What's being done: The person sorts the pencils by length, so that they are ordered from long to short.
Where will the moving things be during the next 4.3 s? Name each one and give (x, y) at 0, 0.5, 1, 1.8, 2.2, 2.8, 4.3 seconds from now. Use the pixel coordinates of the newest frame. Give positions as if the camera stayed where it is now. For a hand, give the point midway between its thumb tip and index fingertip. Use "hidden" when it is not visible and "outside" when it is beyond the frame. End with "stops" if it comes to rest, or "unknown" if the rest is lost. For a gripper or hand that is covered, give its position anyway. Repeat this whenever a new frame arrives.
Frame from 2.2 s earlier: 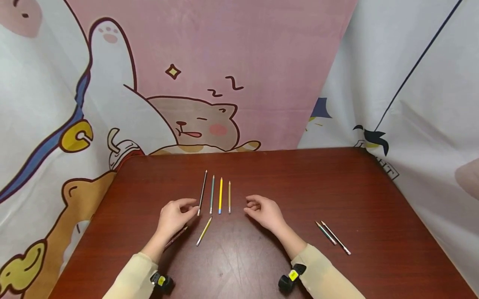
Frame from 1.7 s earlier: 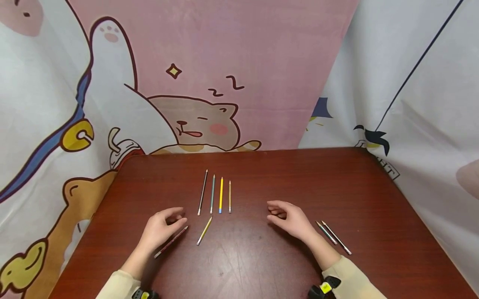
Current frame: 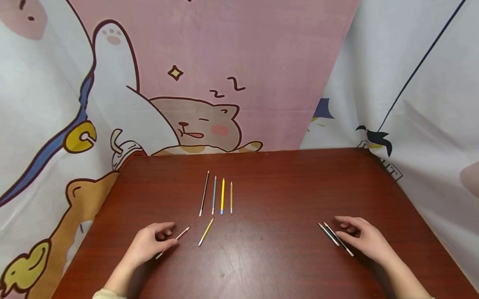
red pencil: (174, 243) (174, 243) (174, 243) (174, 243) (174, 241) (173, 239) (179, 225)
short black pencil: (338, 238) (338, 238) (338, 238) (342, 234) (342, 234) (343, 232) (333, 220)
left hand: (181, 234) (182, 237) (181, 237) (181, 238) (181, 239) (179, 239) (185, 223)
right hand: (342, 226) (340, 229) (340, 230) (342, 230) (344, 231) (346, 232) (338, 215)

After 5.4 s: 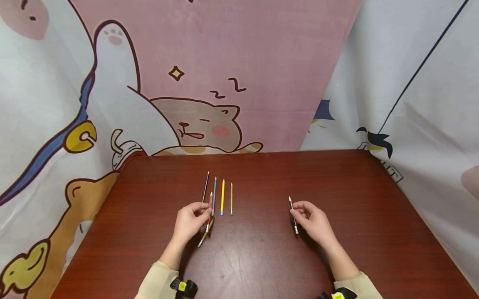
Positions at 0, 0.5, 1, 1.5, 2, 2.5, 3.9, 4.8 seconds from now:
red pencil: (210, 212) (221, 207) (231, 203) (236, 201) stops
short black pencil: (293, 215) (280, 214) (271, 213) (264, 213) (263, 213) (263, 213) (253, 201) (249, 202)
left hand: (215, 210) (227, 205) (237, 201) (242, 198) stops
right hand: (297, 211) (284, 209) (275, 208) (269, 207) (267, 208) (267, 209) (258, 197) (254, 196)

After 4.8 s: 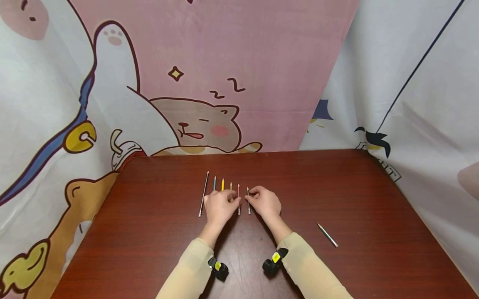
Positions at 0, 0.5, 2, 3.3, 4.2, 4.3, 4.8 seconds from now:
left hand: (243, 197) (241, 199) (235, 218) (209, 227) (212, 231) stops
right hand: (253, 195) (253, 195) (281, 213) (330, 224) (330, 230) stops

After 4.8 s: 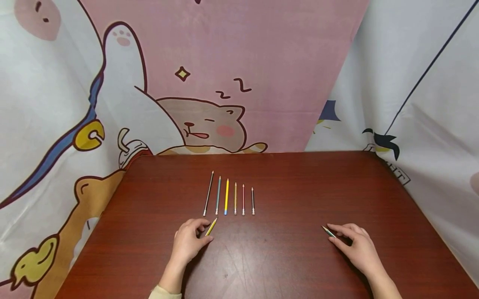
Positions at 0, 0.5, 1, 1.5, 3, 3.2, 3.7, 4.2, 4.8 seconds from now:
short yellow pencil: (210, 232) (209, 232) (209, 231) (211, 227) (247, 214) (250, 210) (258, 203) stops
short teal pencil: (333, 236) (333, 235) (334, 233) (336, 231) (300, 221) (296, 218) (288, 211) (283, 207) (280, 206)
left hand: (216, 232) (214, 232) (214, 231) (216, 228) (252, 216) (255, 212) (264, 203) stops
right hand: (336, 233) (337, 233) (338, 231) (340, 229) (305, 219) (301, 217) (292, 210) (288, 205) (285, 204)

